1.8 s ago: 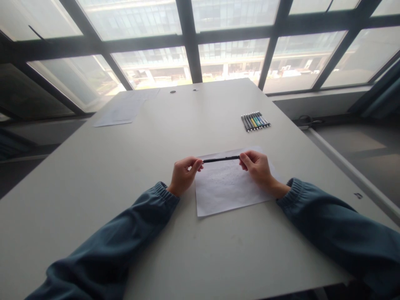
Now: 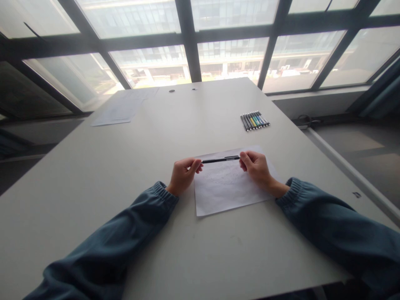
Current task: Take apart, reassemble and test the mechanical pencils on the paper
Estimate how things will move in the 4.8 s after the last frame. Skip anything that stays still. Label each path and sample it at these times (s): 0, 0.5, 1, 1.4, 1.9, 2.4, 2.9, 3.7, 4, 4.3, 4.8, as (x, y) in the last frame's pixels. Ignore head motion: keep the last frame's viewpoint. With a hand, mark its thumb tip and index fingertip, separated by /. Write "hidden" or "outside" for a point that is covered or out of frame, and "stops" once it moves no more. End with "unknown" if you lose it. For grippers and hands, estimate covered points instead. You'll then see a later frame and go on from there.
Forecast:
left hand: (201, 160)/(202, 169) (201, 160)/(202, 170) (201, 160)/(202, 169) (202, 161)/(202, 170) (205, 165)/(205, 163) (205, 166)/(205, 166) (204, 166)/(205, 169) (203, 166)/(203, 170) (201, 163)/(198, 176) (202, 165)/(206, 168) (206, 165)/(204, 161)
right hand: (240, 152)/(242, 165) (241, 152)/(242, 166) (241, 152)/(241, 164) (236, 156)/(234, 156) (238, 156)/(236, 159) (237, 156)/(236, 159) (237, 157)/(237, 161) (236, 158)/(236, 162) (235, 160)/(235, 161) (237, 157)/(237, 160) (239, 154)/(240, 158)

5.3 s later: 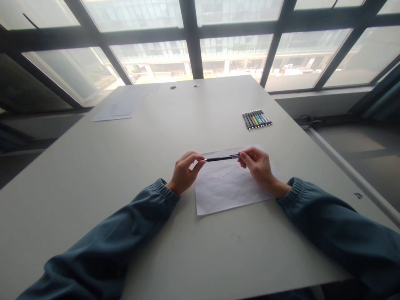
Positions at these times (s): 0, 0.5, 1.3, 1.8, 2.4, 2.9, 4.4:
left hand: (206, 162)/(205, 162) (204, 161)/(202, 172) (206, 163)/(207, 159) (204, 163)/(209, 161) (202, 161)/(208, 160) (199, 156)/(200, 152) (211, 167)/(209, 159)

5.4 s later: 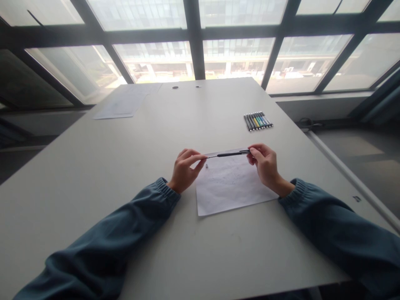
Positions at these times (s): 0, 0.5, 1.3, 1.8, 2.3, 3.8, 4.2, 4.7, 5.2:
black pen barrel: (233, 153) (246, 142) (234, 157) stops
thin pen refill: (212, 157) (213, 154) (217, 161) (219, 164) (221, 165) (234, 169) stops
left hand: (206, 160)/(208, 159) (204, 158)/(205, 157) (209, 163)/(209, 163) (210, 166)/(211, 165) (211, 167)/(211, 167) (206, 160)/(210, 159) (199, 154)/(204, 155) stops
right hand: (250, 149)/(249, 149) (261, 141)/(260, 140) (246, 154)/(246, 154) (237, 161)/(232, 156) (233, 165)/(232, 169) (247, 159)/(246, 162) (263, 148)/(257, 148) (259, 152)/(254, 152) (258, 152)/(254, 153)

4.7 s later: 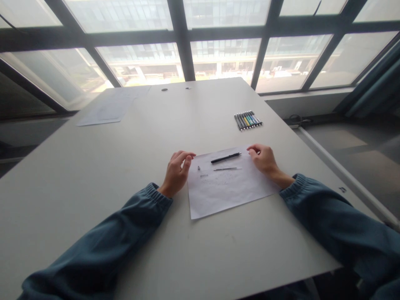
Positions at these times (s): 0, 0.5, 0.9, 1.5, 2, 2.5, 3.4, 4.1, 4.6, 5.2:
thin pen refill: (226, 169) (226, 169) (226, 169) (226, 169) (227, 167) (227, 168) (221, 170) (217, 171) (223, 164) (223, 163)
left hand: (191, 157)/(196, 157) (193, 158)/(197, 158) (198, 162)/(200, 160) (206, 175)/(205, 174) (205, 174)/(205, 176) (204, 173)/(204, 175) (205, 172)/(205, 174) (208, 173)/(208, 174) (199, 161)/(199, 158) (204, 167)/(204, 166)
right hand: (251, 150)/(246, 151) (250, 151)/(246, 151) (251, 149)/(246, 150) (236, 161)/(234, 163) (235, 167)/(233, 170) (233, 166)/(234, 171) (230, 168)/(232, 172) (225, 172)/(225, 175) (230, 165)/(229, 168) (230, 164)/(229, 168)

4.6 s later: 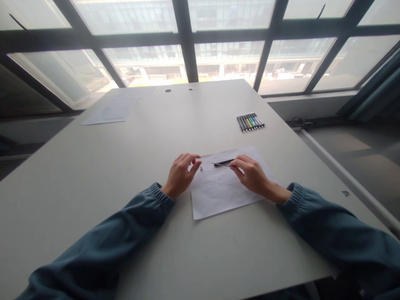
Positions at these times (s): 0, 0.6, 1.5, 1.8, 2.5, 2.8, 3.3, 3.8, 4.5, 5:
black pen barrel: (227, 162) (227, 162) (227, 162) (227, 162) (227, 162) (227, 162) (229, 163) (237, 159) (236, 160) (226, 168)
thin pen refill: (225, 166) (225, 165) (220, 168) (219, 169) (220, 173) (220, 170) (214, 162) (209, 158) (212, 163) (210, 170)
silver cone pen tip: (201, 169) (206, 168) (208, 169) (210, 170) (211, 174) (210, 172) (205, 164) (200, 162) (203, 165) (207, 170)
left hand: (201, 163)/(201, 159) (207, 168)/(207, 167) (209, 170)/(208, 168) (210, 172)/(211, 169) (212, 175)/(213, 176) (210, 173)/(211, 174) (205, 166)/(205, 167) (200, 163)/(201, 164) (203, 166)/(204, 167) (208, 171)/(209, 173)
right hand: (232, 167)/(231, 170) (232, 166)/(231, 170) (230, 168)/(228, 172) (230, 170)/(228, 173) (229, 171)/(228, 176) (231, 168)/(227, 168) (234, 166)/(231, 164) (240, 159)/(237, 160) (239, 160)/(236, 160) (230, 168)/(228, 169)

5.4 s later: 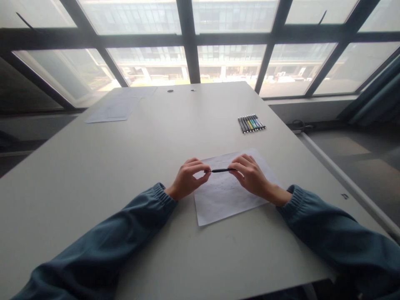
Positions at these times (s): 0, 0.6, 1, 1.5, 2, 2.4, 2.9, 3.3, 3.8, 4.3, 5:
left hand: (210, 172)/(211, 173) (211, 172)/(210, 170) (213, 174)/(211, 171) (213, 175)/(211, 172) (213, 175)/(211, 173) (213, 177)/(214, 173) (215, 178)/(214, 168) (208, 168)/(205, 175) (212, 171)/(208, 176) (213, 174)/(213, 171) (211, 170)/(205, 182)

